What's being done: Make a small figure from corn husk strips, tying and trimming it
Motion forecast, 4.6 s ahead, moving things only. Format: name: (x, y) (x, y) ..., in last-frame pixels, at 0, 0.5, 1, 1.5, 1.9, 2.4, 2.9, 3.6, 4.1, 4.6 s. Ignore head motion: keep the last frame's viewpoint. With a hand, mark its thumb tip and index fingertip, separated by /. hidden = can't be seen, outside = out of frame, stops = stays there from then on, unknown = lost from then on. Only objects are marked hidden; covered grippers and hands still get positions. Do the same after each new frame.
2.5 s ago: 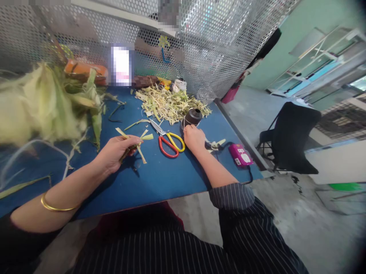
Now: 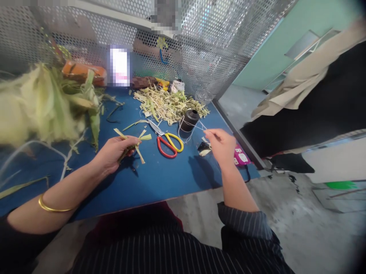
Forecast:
thin white thread: (200, 128) (201, 130) (184, 138) (193, 134) (191, 138) (190, 135) (195, 125) (183, 111) (206, 107) hidden
right hand: (208, 133)/(205, 134) (210, 130)/(206, 131) (188, 141)/(186, 141) (199, 136)/(199, 138) (197, 145)/(195, 139) (197, 139)/(195, 139) (205, 126)/(202, 127) (191, 90)/(191, 97) (228, 89)/(218, 94) unknown

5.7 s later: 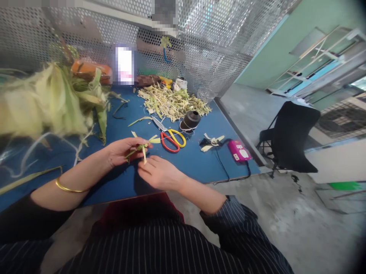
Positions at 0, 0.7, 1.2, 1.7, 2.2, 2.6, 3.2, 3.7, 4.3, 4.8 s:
corn husk figure: (142, 146) (139, 139) (139, 139) (138, 138) (139, 136) (144, 140) (146, 142) (142, 137) (144, 138) (141, 133)
red and yellow scissors: (169, 135) (179, 147) (192, 160) (179, 148) (173, 157) stops
thin white thread: (150, 151) (156, 135) (160, 133) (149, 136) (144, 135) (148, 137) (149, 138) (148, 135) (148, 135) (149, 131)
left hand: (147, 145)/(150, 145) (142, 137)/(143, 137) (142, 136)/(142, 136) (143, 135)/(143, 136) (145, 134)/(144, 135) (149, 137)/(150, 139) (150, 139)/(151, 141) (145, 133)/(147, 134) (145, 134)/(146, 136) (143, 129)/(146, 132)
right hand: (144, 173)/(144, 172) (187, 158)/(183, 141) (196, 159)/(186, 157) (179, 153)/(181, 146) (146, 135)/(144, 124) (153, 134)/(152, 137) (154, 136)/(153, 139) (153, 134)/(150, 125) (151, 132)/(152, 134) (154, 131)/(156, 134)

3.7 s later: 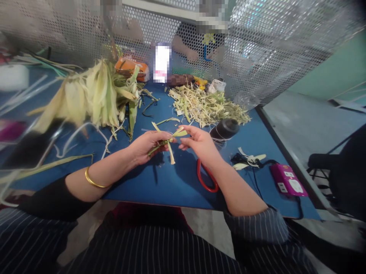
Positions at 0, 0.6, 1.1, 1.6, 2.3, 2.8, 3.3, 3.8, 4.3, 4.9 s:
corn husk figure: (169, 141) (170, 141) (169, 136) (169, 139) (177, 144) (171, 135) (170, 142) (179, 154) (168, 133) (173, 149)
thin white thread: (175, 139) (175, 139) (178, 135) (179, 135) (179, 143) (175, 140) (174, 142) (183, 149) (173, 137) (175, 145)
left hand: (173, 137)/(174, 138) (172, 138)/(173, 139) (172, 132)/(174, 135) (173, 136)/(172, 138) (180, 145)/(182, 147) (173, 135)/(173, 134) (174, 144)/(176, 143) (185, 158)/(184, 149) (171, 132)/(170, 131) (179, 152)/(177, 149)
right hand: (180, 139)/(178, 128) (179, 137)/(179, 139) (183, 136)/(185, 140) (189, 136)/(188, 140) (179, 143)/(182, 146) (179, 143)/(181, 149) (179, 145)/(177, 149) (181, 142)/(185, 145) (180, 143)/(177, 147) (179, 143)/(176, 145)

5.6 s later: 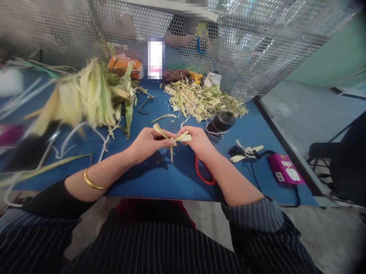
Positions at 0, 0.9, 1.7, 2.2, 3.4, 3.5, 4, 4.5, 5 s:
corn husk figure: (172, 141) (168, 145) (163, 130) (169, 135) (164, 151) (162, 151) (164, 153) stops
thin white thread: (174, 141) (173, 140) (168, 135) (172, 131) (165, 146) (164, 145) (165, 146) (167, 145) (171, 142)
left hand: (177, 144)/(177, 139) (176, 149)/(173, 144) (167, 132)/(167, 130) (163, 135)/(169, 131) (161, 144)/(157, 148) (161, 143)/(158, 147) (169, 139)/(162, 145) (168, 148)/(170, 144) (171, 146)/(169, 146)
right hand: (175, 137)/(179, 139) (177, 137)/(175, 140) (173, 139)/(172, 144) (177, 135)/(175, 139) (174, 147)/(170, 150) (173, 148)/(171, 152) (172, 149)/(172, 153) (171, 145)/(173, 149) (177, 137)/(172, 131)

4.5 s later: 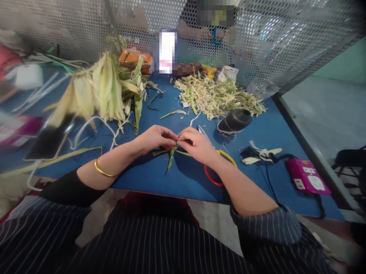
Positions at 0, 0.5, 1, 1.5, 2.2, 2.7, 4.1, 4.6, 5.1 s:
corn husk figure: (172, 152) (172, 152) (172, 152) (172, 152) (172, 152) (174, 147) (171, 141) (179, 145) (177, 146)
left hand: (177, 145)/(179, 141) (180, 143)/(178, 144) (181, 139)/(178, 140) (179, 139)/(176, 137) (171, 139)/(176, 140) (173, 135)/(176, 137) (170, 132)/(167, 133) (181, 134)/(177, 137) (180, 136)/(175, 139)
right hand: (180, 142)/(182, 146) (186, 134)/(181, 128) (181, 139)/(181, 141) (180, 142)/(180, 144) (181, 142)/(175, 136) (179, 138)/(175, 134) (182, 138)/(184, 142) (183, 136)/(185, 139) (181, 140)/(183, 142)

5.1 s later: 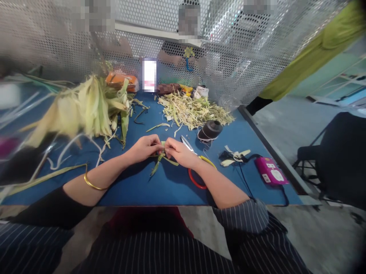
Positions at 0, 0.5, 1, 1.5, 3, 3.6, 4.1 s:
thin white thread: (163, 149) (164, 150) (165, 148) (165, 148) (165, 142) (163, 149) (164, 148)
left hand: (165, 147)/(160, 149) (165, 149)/(162, 150) (165, 147)/(162, 148) (166, 151)/(166, 154) (165, 150)/(163, 149) stops
right hand: (166, 150)/(168, 152) (166, 147)/(168, 148) (169, 148)/(170, 150) (165, 145)/(167, 147) (169, 144)/(167, 143) stops

